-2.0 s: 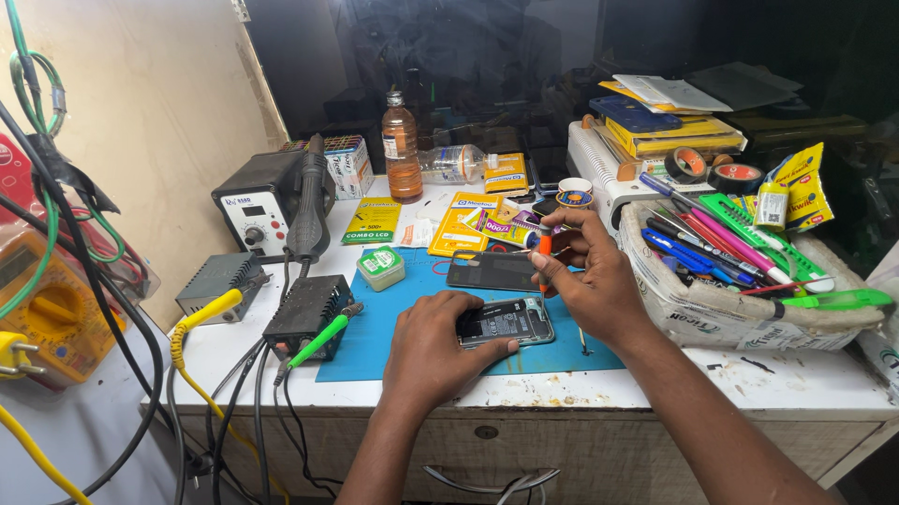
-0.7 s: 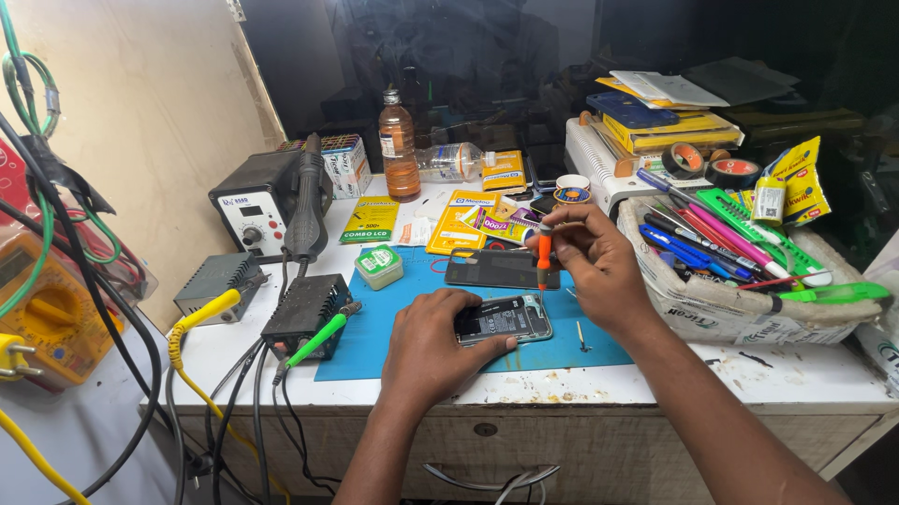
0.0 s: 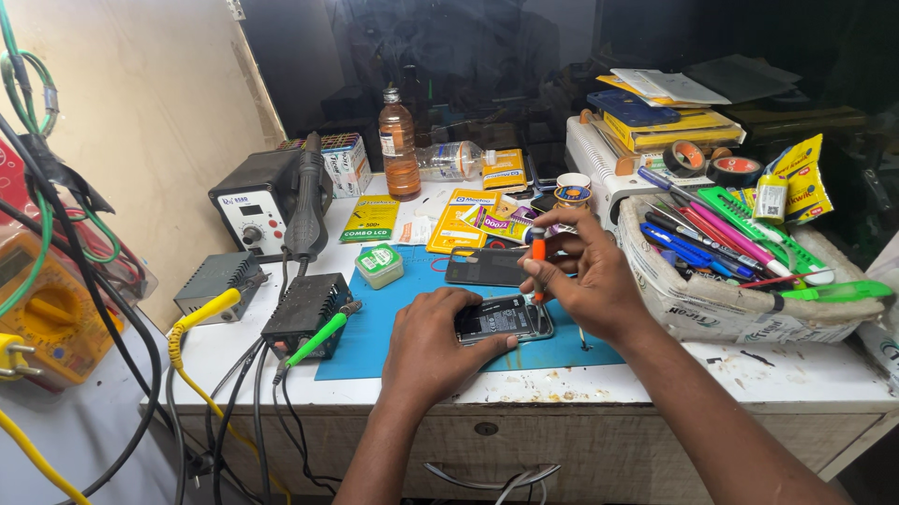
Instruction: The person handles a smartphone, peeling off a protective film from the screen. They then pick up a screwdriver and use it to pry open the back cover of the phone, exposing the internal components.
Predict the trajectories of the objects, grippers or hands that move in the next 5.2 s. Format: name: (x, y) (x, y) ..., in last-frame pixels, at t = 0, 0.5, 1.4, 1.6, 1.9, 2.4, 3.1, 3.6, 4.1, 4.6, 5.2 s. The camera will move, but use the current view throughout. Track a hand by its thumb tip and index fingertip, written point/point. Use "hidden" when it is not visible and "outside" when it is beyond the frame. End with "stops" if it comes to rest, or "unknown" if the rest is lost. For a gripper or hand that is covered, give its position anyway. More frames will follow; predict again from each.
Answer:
orange-handled screwdriver: (538, 269) (537, 274) (542, 281) (531, 278) (528, 282) (549, 288) (543, 281) (542, 279) (543, 282) (545, 278) (546, 275)
right hand: (530, 266)/(539, 226) (533, 267)/(535, 233) (537, 294)/(547, 243) (525, 302)/(535, 248) (530, 292)/(528, 252) (551, 284)/(551, 250) (537, 288)/(545, 253) (537, 287)/(547, 246) (551, 275)/(554, 246) (540, 284)/(550, 242) (539, 283)/(553, 238)

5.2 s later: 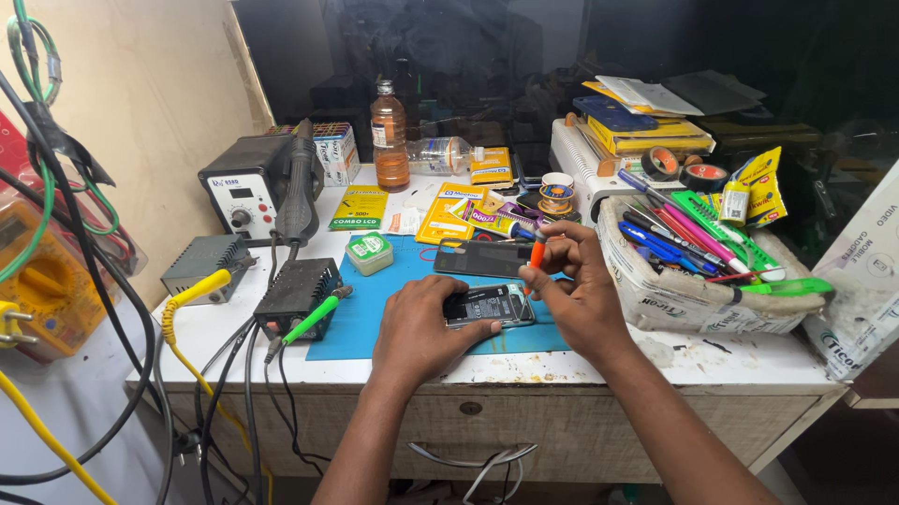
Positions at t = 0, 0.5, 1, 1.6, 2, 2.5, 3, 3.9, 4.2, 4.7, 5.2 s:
orange-handled screwdriver: (535, 264) (530, 259) (527, 265) (524, 260) (524, 257) (529, 269) (521, 255) (561, 239) (560, 238) (542, 250) (537, 253)
left hand: (498, 332)/(460, 296) (427, 308)/(355, 212) (511, 297)/(471, 246) (508, 311)/(469, 252) (502, 311)/(435, 208) (502, 353)/(467, 268) (503, 325)/(474, 285) (514, 308)/(513, 304) (515, 281)/(505, 278) (492, 249)/(486, 248) (477, 269)/(466, 272)
right hand: (528, 271)/(543, 230) (530, 261)/(539, 222) (522, 271)/(536, 226) (517, 270)/(532, 224) (515, 269)/(531, 218) (521, 282)/(536, 233) (516, 268)/(528, 218) (551, 244)/(582, 200) (549, 245)/(577, 202) (534, 261)/(552, 216) (536, 265)/(541, 221)

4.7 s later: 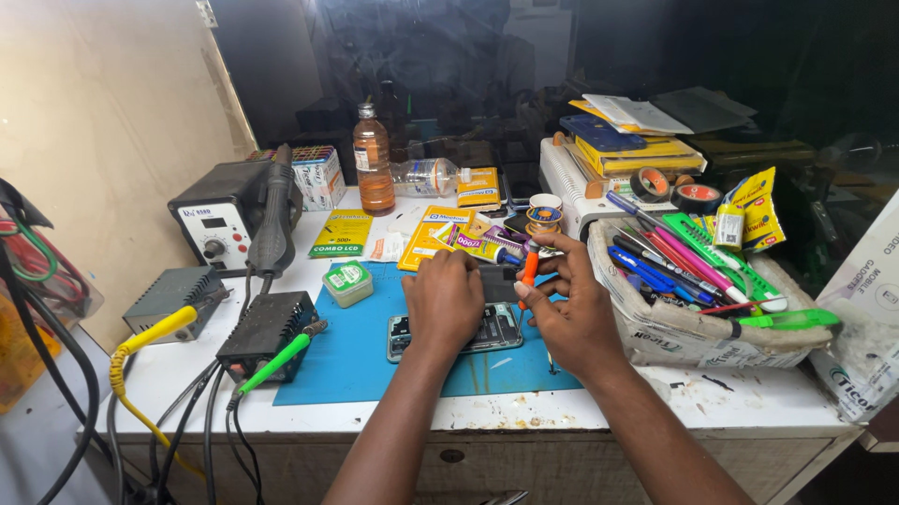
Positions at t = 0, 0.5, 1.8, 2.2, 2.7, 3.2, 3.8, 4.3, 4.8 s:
orange-handled screwdriver: (528, 278) (523, 281) (530, 285) (531, 285) (534, 284) (527, 281) (528, 277) (548, 268) (559, 261)
left hand: (477, 275)/(471, 273) (461, 298)/(450, 301) (463, 298)/(449, 295) (463, 299)/(448, 296) (463, 299)/(448, 295) (463, 299)/(448, 296) (474, 294)/(467, 295) (506, 339)/(508, 334) (512, 341)/(516, 341)
right hand: (520, 289)/(539, 241) (523, 294)/(527, 247) (530, 279)/(539, 251) (536, 276)/(542, 251) (533, 276)/(541, 249) (523, 282)/(532, 248) (521, 284)/(537, 242) (541, 269)/(564, 230) (552, 261)/(579, 224)

